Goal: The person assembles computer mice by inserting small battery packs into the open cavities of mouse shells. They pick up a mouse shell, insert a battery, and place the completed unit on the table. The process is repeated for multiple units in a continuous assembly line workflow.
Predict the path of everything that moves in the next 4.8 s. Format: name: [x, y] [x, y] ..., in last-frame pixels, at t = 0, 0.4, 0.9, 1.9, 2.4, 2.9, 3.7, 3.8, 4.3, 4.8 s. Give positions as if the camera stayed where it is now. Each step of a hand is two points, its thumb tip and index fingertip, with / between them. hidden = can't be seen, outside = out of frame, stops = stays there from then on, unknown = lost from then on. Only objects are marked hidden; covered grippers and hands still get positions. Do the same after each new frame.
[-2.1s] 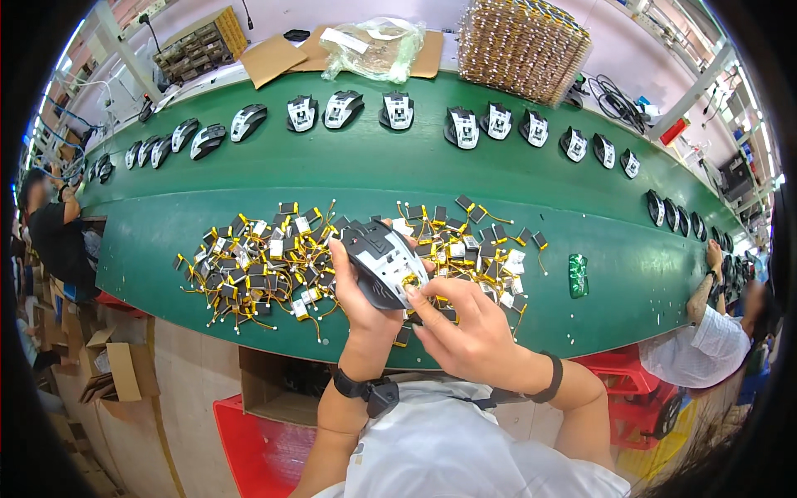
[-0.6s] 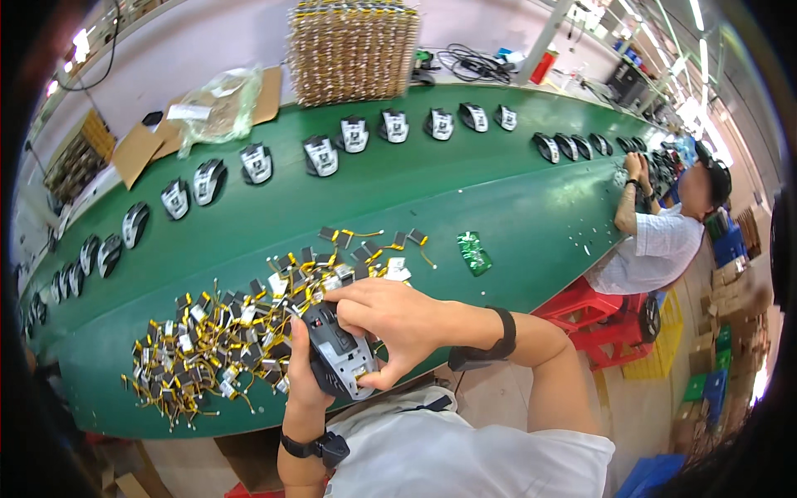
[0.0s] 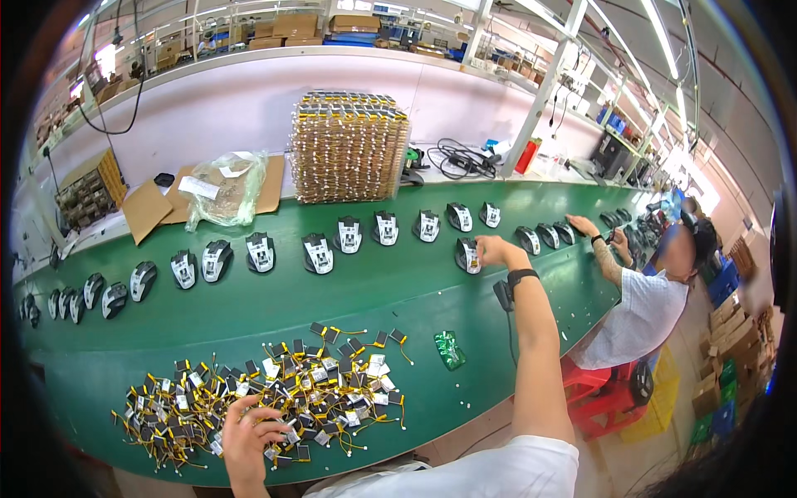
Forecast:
black and silver mouse shell: [468, 255] [490, 260] [498, 251] stops
black and silver mouse shell: [318, 253] [318, 253] [319, 251] [350, 253] [348, 270] [346, 278] [406, 366] [409, 364] [403, 359] [403, 359]
black and silver mouse shell: [349, 234] [349, 234] [349, 234] [355, 239] [358, 242] [357, 237] [424, 306] [427, 309] [427, 321] [427, 321]
black and silver mouse shell: [385, 227] [385, 227] [385, 227] [385, 227] [385, 227] [393, 223] [397, 258] [401, 258] [402, 285] [455, 302]
black and silver mouse shell: [427, 225] [427, 225] [427, 225] [427, 225] [427, 225] [429, 218] [418, 236] [419, 238] [406, 265] [458, 276]
black and silver mouse shell: [460, 217] [460, 217] [460, 217] [487, 299] [481, 316] stops
black and silver mouse shell: [491, 214] [491, 214] [491, 214] [501, 291] [476, 281] stops
small battery pack with wires: [473, 263] hidden hidden [504, 256] stops
left hand: [245, 418]/[252, 399] [224, 332]/[226, 328] [356, 271]/[337, 241] [368, 244]/[343, 232] [360, 253]/[344, 243] [369, 251]/[338, 243] [432, 315]/[401, 310] [431, 316]/[401, 311] [398, 268]/[375, 275] [444, 268]/[448, 281]
right hand: [481, 261]/[480, 253] [479, 258]/[479, 243] [489, 220]/[499, 206] [484, 322]/[495, 284] [458, 296]/[470, 249] [384, 221]/[407, 210] [396, 275]/[410, 250] [399, 273]/[412, 253] [395, 288]/[402, 273] [454, 316]/[456, 290]

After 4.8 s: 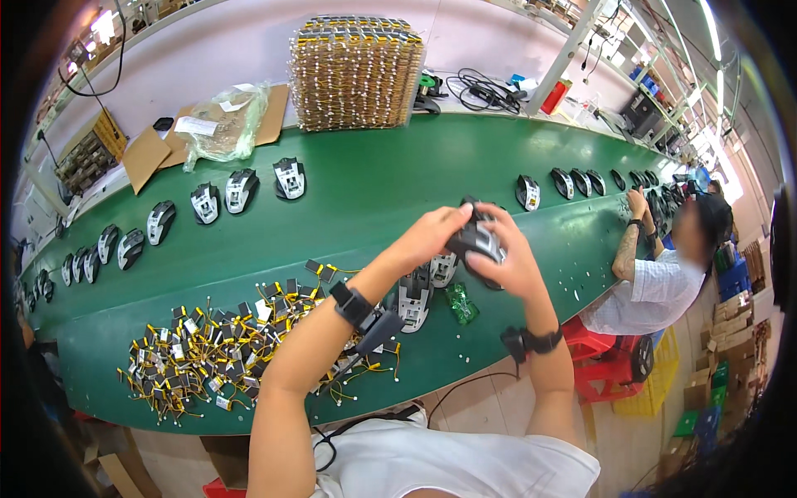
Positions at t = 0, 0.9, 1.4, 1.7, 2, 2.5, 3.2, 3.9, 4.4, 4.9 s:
black and silver mouse shell: [473, 245] [456, 312] stops
black and silver mouse shell: [479, 217] [482, 277] hidden hidden hidden hidden hidden hidden hidden hidden
black and silver mouse shell: [289, 178] [304, 176] [295, 197] [302, 190] [309, 184] hidden hidden [304, 190] [423, 247] [495, 250]
black and silver mouse shell: [242, 190] [242, 190] [246, 199] [280, 189] [278, 186] [268, 191] [276, 190] [306, 211] [415, 293] [466, 275]
black and silver mouse shell: [205, 203] [205, 203] [205, 203] [205, 203] [201, 214] [201, 204] [201, 191] [245, 174] [264, 170] [264, 170]
black and silver mouse shell: [161, 222] [161, 222] [161, 222] [161, 222] [161, 222] [161, 222] [161, 232] [195, 217] [206, 210] [219, 186]
left hand: [464, 206]/[467, 219] [326, 178]/[295, 153] [282, 167]/[266, 152] [282, 177]/[276, 167] [252, 186]/[237, 169] [234, 199]/[209, 176] [228, 205]/[199, 192] [267, 181]/[236, 178] [267, 191]/[244, 178] [239, 195]/[216, 185]
right hand: [470, 261]/[476, 232] [481, 317]/[500, 290] [318, 209]/[328, 188] [279, 212]/[289, 171] [299, 184]/[306, 159] [254, 193]/[288, 162] [268, 210]/[291, 173] [309, 230]/[316, 196] [410, 315]/[431, 280] [459, 294]/[487, 264]

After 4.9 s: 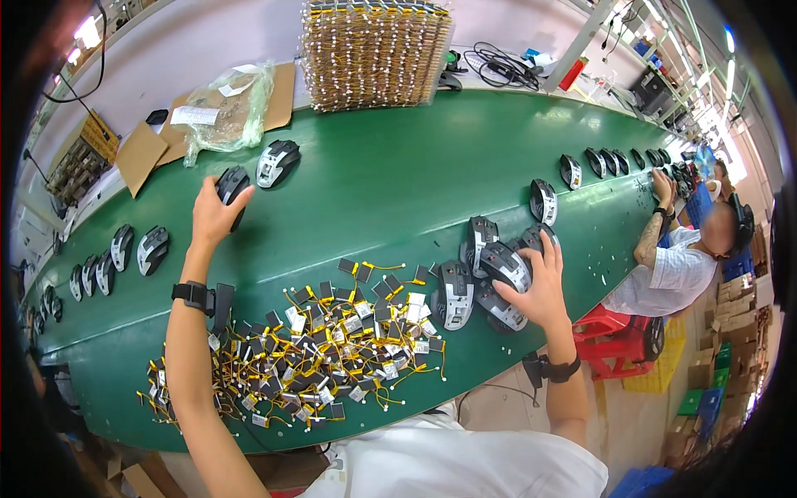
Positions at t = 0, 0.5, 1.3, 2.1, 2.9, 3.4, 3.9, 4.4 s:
black and silver mouse shell: [276, 163] [276, 163] [264, 187] [133, 373] [134, 381] stops
black and silver mouse shell: [232, 189] [186, 300] [105, 350] [127, 404] [131, 423] stops
black and silver mouse shell: [152, 249] [152, 249] [152, 249] [152, 249] [176, 244] [172, 369] [298, 401] [327, 385]
small battery pack with wires: hidden hidden hidden hidden hidden [421, 275] [380, 270] [355, 385]
left hand: [252, 194]/[224, 184] [219, 301]/[182, 268] [121, 338]/[100, 345] [138, 394]/[127, 406] [197, 241]/[171, 229] [137, 348]/[171, 309] [260, 391]/[297, 357] [286, 374]/[326, 351]
right hand: [500, 286]/[526, 255] [337, 191]/[347, 160] [262, 192]/[263, 159] [132, 370]/[123, 344] [419, 361]/[406, 332] [434, 277]/[438, 269] [403, 270]/[404, 258] [375, 385]/[354, 372]

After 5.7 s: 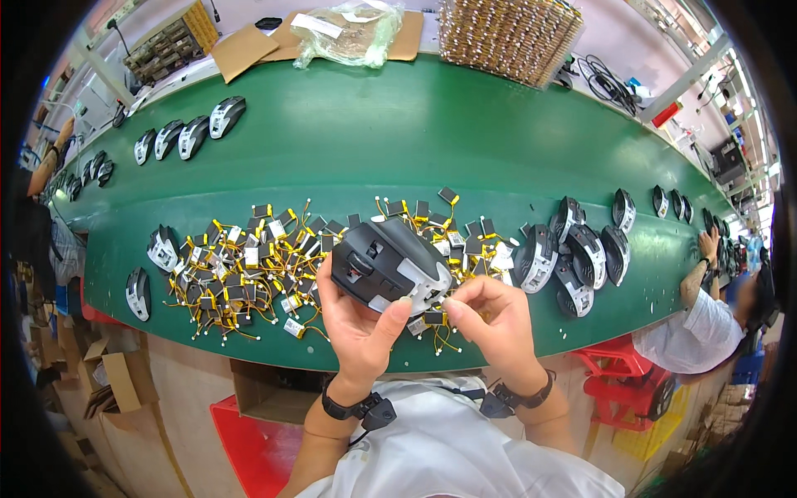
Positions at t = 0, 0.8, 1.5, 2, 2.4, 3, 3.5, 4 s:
black and silver mouse shell: [390, 265] [395, 285] [389, 269] [392, 280] [370, 252] [386, 255] stops
small battery pack with wires: [435, 317] [428, 320] [422, 323] [440, 315] [455, 309] [454, 284] [430, 275] [437, 282]
left hand: [407, 304]/[343, 244] [427, 325]/[344, 269] [405, 304]/[344, 252] [419, 317]/[346, 263] [372, 276]/[341, 237] [384, 272]/[363, 239] [399, 277]/[362, 243] [394, 273]/[368, 239]
right hand: [447, 307]/[451, 307] [437, 297]/[448, 302] [434, 291]/[429, 273] [431, 296]/[424, 278] [445, 318]/[439, 291] [440, 297]/[461, 268] [432, 278]/[439, 272] [439, 292]/[440, 273]

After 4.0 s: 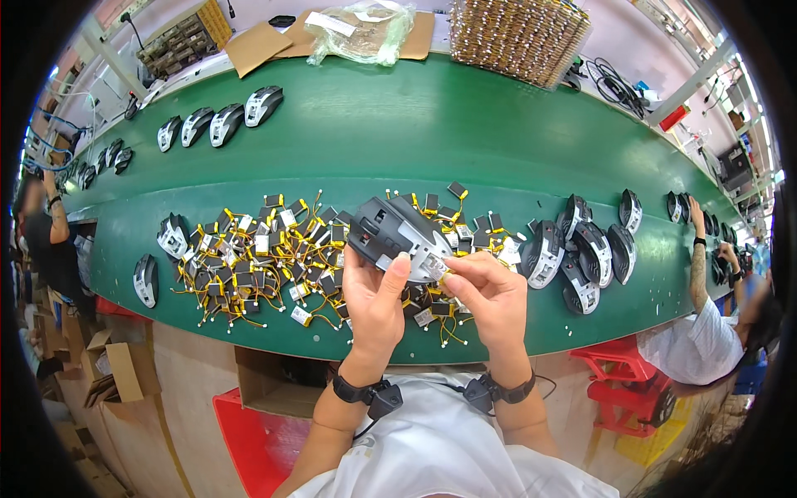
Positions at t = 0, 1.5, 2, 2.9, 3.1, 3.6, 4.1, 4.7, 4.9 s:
black and silver mouse shell: [398, 240] [401, 245] [393, 244] [418, 255] [427, 262] [435, 273] [443, 276] [448, 274] [442, 269]
small battery pack with wires: [445, 270] [432, 267] [426, 266] [451, 282] [456, 292] [448, 313] [445, 313] [451, 311] [450, 304]
left hand: [403, 259]/[378, 226] [395, 250]/[390, 230] [389, 249]/[379, 229] [423, 267]/[405, 238] [432, 278]/[414, 240] [435, 287]/[409, 228] [441, 278]/[427, 228] [448, 275]/[432, 226] [446, 271]/[426, 220]
right hand: [447, 281]/[448, 262] [440, 284]/[440, 272] [442, 297]/[431, 276] [453, 294]/[471, 274] [458, 306]/[467, 247] [448, 322]/[485, 220] [448, 314]/[456, 236] [452, 324]/[459, 228] [454, 318]/[454, 233]

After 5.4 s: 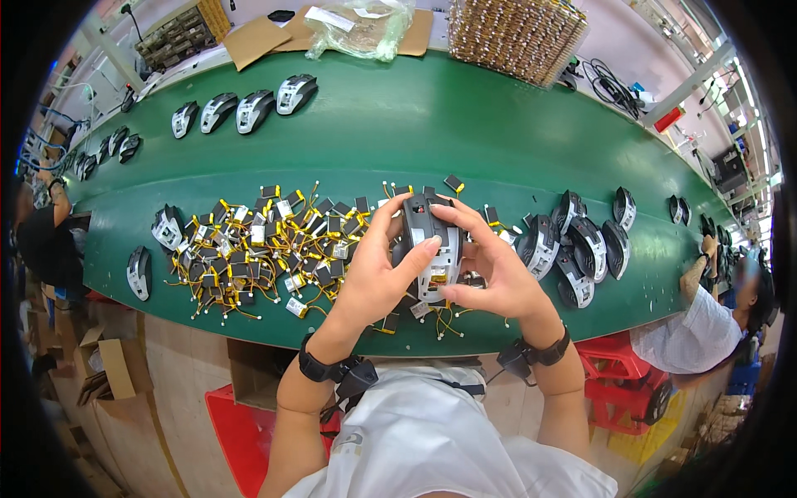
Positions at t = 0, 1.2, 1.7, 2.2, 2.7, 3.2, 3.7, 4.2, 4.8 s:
black and silver mouse shell: [432, 245] [499, 152] stops
black and silver mouse shell: [296, 93] [310, 108] [331, 160] [429, 247] [408, 256] [378, 258] [370, 268] [366, 270] [369, 279]
small battery pack with wires: [437, 281] [505, 165] stops
small battery pack with wires: [453, 183] [449, 186] [490, 259] [472, 300] [470, 305] [467, 309] [460, 284] [427, 319] [422, 321]
left hand: [434, 242]/[414, 196] [323, 110]/[293, 92] [320, 116]/[332, 119] [413, 237]/[401, 202] [388, 246]/[405, 213] [351, 273]/[377, 190] [356, 287]/[384, 207] [333, 255]/[381, 204] [336, 257]/[383, 219]
right hand: [447, 292]/[438, 210] [467, 208]/[458, 204] [485, 227]/[482, 229] [473, 300]/[471, 300] [467, 288]/[469, 277] [471, 313]/[470, 303] [465, 282]/[467, 275] [441, 320]/[434, 309] [444, 325]/[427, 309]

